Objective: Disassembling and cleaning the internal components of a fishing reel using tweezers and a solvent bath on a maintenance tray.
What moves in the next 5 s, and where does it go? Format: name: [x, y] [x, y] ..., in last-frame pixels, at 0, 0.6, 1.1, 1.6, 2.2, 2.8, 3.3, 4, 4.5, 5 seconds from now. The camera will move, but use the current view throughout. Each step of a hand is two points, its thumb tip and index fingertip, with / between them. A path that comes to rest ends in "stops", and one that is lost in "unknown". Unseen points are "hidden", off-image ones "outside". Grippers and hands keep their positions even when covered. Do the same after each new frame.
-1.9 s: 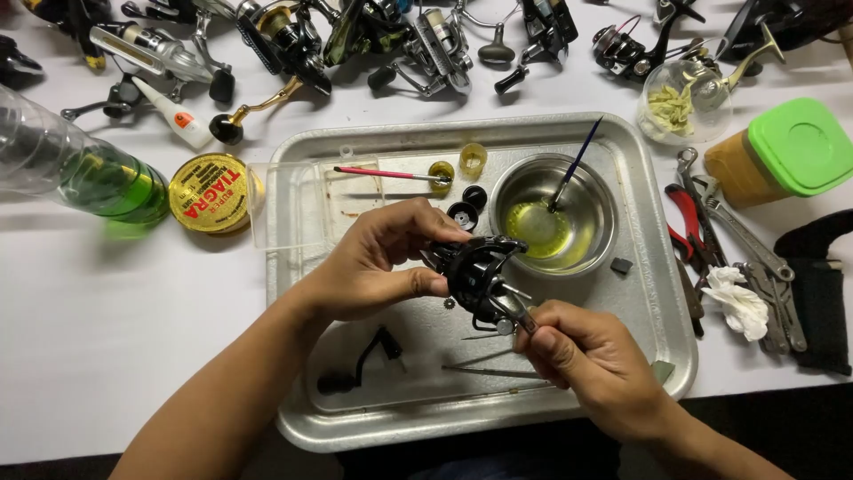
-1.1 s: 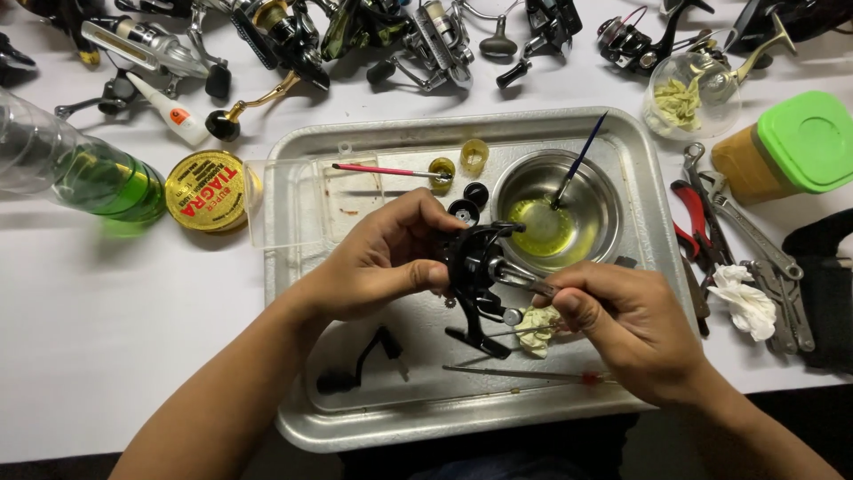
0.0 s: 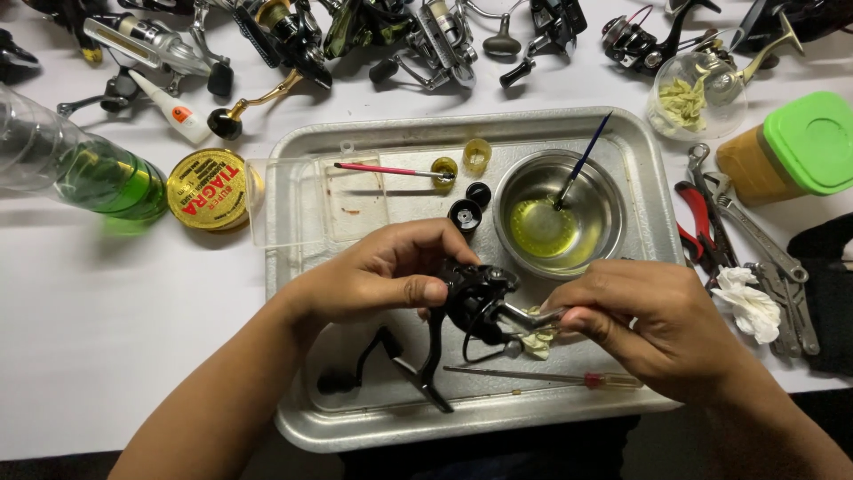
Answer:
black spinning reel body: [467, 299] [466, 270] [468, 298] [462, 306] [465, 286] [465, 298] [468, 289] [465, 312] [472, 292] [464, 307]
left hand: [443, 293]/[473, 271] [443, 279]/[459, 245] [439, 295]/[471, 270] [443, 299]/[475, 286] [449, 281]/[475, 260] [440, 298]/[469, 273] [445, 287]/[470, 263] [440, 319]/[464, 286] [455, 291]/[480, 264] [441, 303]/[463, 275]
right hand: [566, 319]/[549, 313] [552, 320]/[540, 336] [559, 325]/[545, 331] [558, 329]/[547, 327] [558, 317]/[546, 319] [560, 322]/[547, 322] [567, 313]/[553, 307] [555, 335]/[540, 337] [565, 323]/[554, 312] [550, 328]/[537, 331]

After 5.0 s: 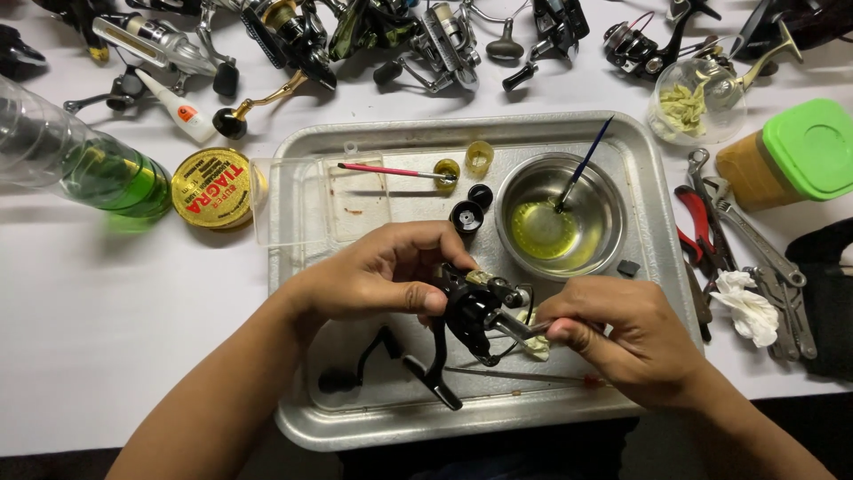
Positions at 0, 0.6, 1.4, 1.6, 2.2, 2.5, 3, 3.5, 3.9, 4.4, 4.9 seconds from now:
black spinning reel body: [467, 307] [473, 270] [472, 293] [473, 281] [467, 334] [465, 359] [473, 281] [460, 232] [457, 228] [460, 231] [463, 234]
silver offset ring wrench: [568, 327] [573, 306] [576, 317] [572, 314] [573, 334] [566, 348] [588, 307] [696, 219] [716, 198] [730, 189] [723, 220]
left hand: [444, 303]/[466, 276] [453, 277]/[475, 242] [450, 292]/[477, 264] [449, 281]/[474, 250] [441, 332]/[469, 316] [442, 352]/[471, 339] [448, 279]/[471, 260] [439, 234]/[453, 211] [435, 226]/[460, 191] [438, 229]/[466, 195] [438, 240]/[468, 198]
right hand: [551, 329]/[539, 331] [565, 307]/[557, 314] [569, 321]/[556, 314] [558, 318]/[551, 320] [562, 337]/[546, 326] [559, 358]/[548, 342] [585, 310]/[569, 305] [688, 218]/[672, 204] [707, 186]/[698, 169] [731, 184]/[738, 167] [710, 213]/[721, 194]

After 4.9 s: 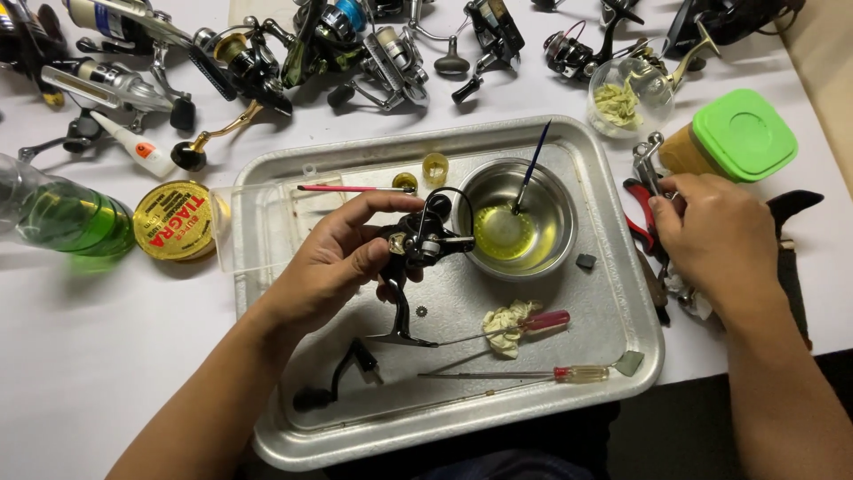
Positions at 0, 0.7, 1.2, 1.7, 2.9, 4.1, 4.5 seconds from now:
black spinning reel body: [414, 241] [414, 252] [412, 248] [419, 258] [423, 240] [457, 206] [464, 215]
left hand: [387, 249]/[418, 207] [395, 274]/[419, 218] [386, 259]/[409, 223] [397, 271]/[412, 239] [409, 264]/[412, 244] [340, 256]/[354, 251] [312, 243]/[330, 248]
right hand: [658, 201]/[667, 183] [652, 197]/[660, 187] [469, 293]/[464, 249] [466, 257]/[469, 247] [472, 240]/[484, 217] [542, 228]/[530, 229] [546, 230]/[535, 234]

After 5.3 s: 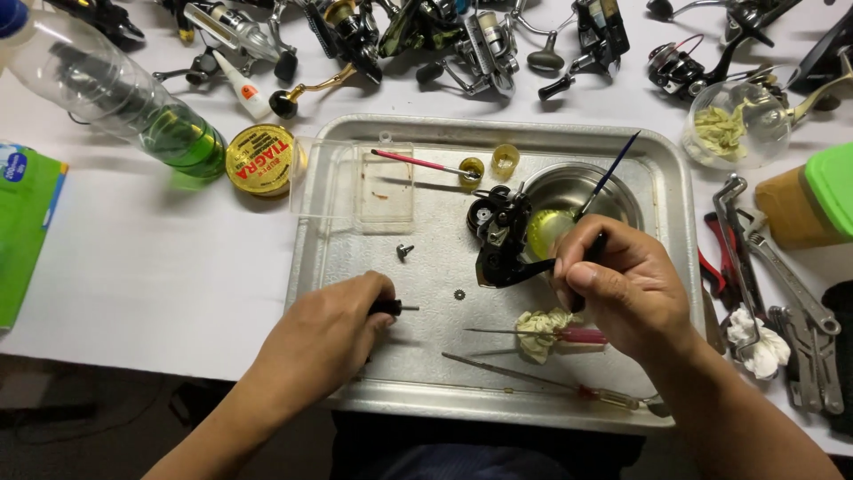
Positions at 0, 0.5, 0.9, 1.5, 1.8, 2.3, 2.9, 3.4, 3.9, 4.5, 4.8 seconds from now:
black spinning reel body: [503, 243] [485, 260] [486, 262] [494, 257] [505, 239] [498, 247] [520, 251] [503, 238] [470, 242] [451, 244] [458, 260]
silver offset ring wrench: [740, 264] [740, 264] [740, 264] [740, 264] [740, 264] [740, 264] [740, 264] [740, 264] [733, 247] [786, 227] [676, 295]
black reel crank handle: [367, 320] [401, 309] [418, 305] [449, 293] [453, 279] [447, 294] [476, 300] [486, 288] [423, 288] hidden hidden
left hand: [387, 322]/[383, 306] [436, 312]/[421, 300] [447, 305]/[432, 298] [469, 295]/[455, 293] [452, 312]/[435, 281] [461, 333]/[452, 332] [425, 303]/[408, 280] [497, 272]/[505, 227] [476, 266]/[482, 229] [461, 269]/[469, 224] [467, 289]/[468, 237]
right hand: [576, 273]/[566, 276] [547, 304]/[542, 308] [531, 315]/[532, 321] [523, 329]/[524, 332] [545, 297]/[539, 296] [541, 321]/[538, 318] [561, 317]/[555, 318] [545, 318]/[538, 318] [711, 195]/[721, 191] [760, 203]/[778, 194] [650, 293]/[635, 281]

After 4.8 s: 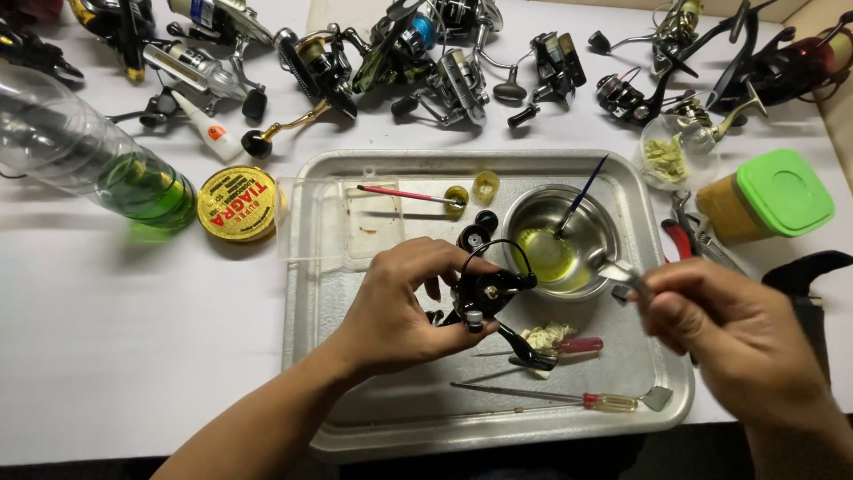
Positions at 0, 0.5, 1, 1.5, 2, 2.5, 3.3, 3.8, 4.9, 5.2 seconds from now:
black spinning reel body: [485, 299] [482, 313] [485, 325] [483, 330] [479, 301] [466, 278] [406, 225] [396, 232] [374, 234] [423, 256]
silver offset ring wrench: [660, 301] [579, 330] [580, 324] [580, 329] [560, 324] [557, 365] [692, 258] [678, 267] stops
black reel crank handle: hidden hidden hidden hidden hidden hidden [395, 286] [389, 290] [372, 292] [408, 309]
left hand: [497, 326]/[493, 275] [494, 332]/[496, 282] [480, 334]/[507, 300] [468, 336]/[512, 303] [473, 318]/[490, 273] [474, 292]/[473, 251] [409, 223]/[414, 195] [389, 211]/[411, 198] [359, 202]/[392, 200] [422, 223]/[449, 231]
right hand: [659, 309]/[639, 297] [567, 332]/[556, 328] [569, 327]/[560, 323] [562, 329]/[556, 324] [549, 322]/[549, 328] [535, 329]/[547, 338] [676, 229]/[690, 222] [666, 234]/[668, 226] [429, 302]/[437, 317] [513, 308]/[513, 295]

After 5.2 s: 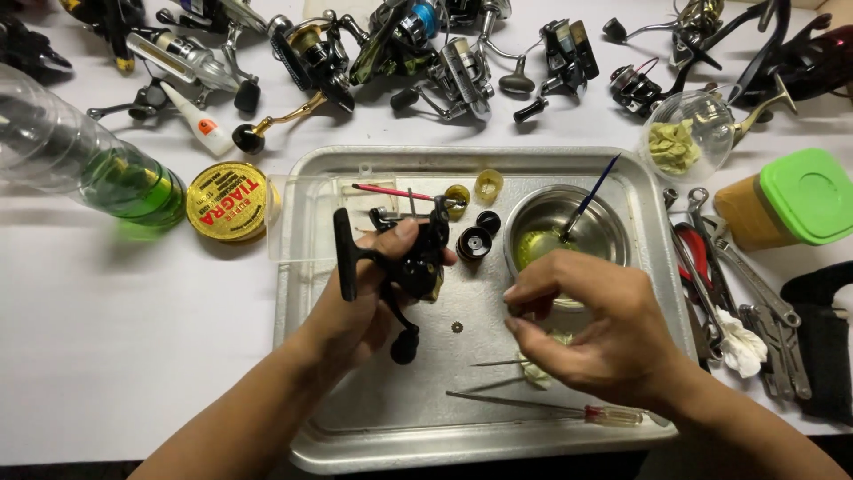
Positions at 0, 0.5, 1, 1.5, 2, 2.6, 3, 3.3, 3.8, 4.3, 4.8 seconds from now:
black spinning reel body: [416, 261] [451, 279] [454, 278] [450, 271] [461, 274] [464, 273] [461, 270] stops
black reel crank handle: [399, 317] [424, 325] [430, 339] [423, 344] [431, 340] [429, 339] [429, 340] [426, 341] [429, 339] [431, 330] [428, 331]
small handle screw cap: [514, 313] [507, 295] [494, 300] [486, 290] [490, 290] [490, 288] [486, 295] [484, 290] stops
left hand: [414, 226]/[445, 235] [453, 256]/[476, 255] [461, 266]/[480, 257] [456, 269]/[467, 248] [465, 284]/[473, 254] [468, 287]/[475, 249] [464, 283]/[471, 249] [463, 279]/[471, 245] [465, 282]/[470, 246] stops
right hand: [511, 320]/[510, 306] [497, 310]/[500, 288] [485, 311]/[486, 292] [481, 310]/[490, 288] [484, 303]/[504, 304] [491, 295]/[516, 317] [481, 309]/[492, 293] [485, 300]/[499, 286] [487, 294]/[505, 306] [484, 297]/[498, 290] [490, 291]/[504, 301]

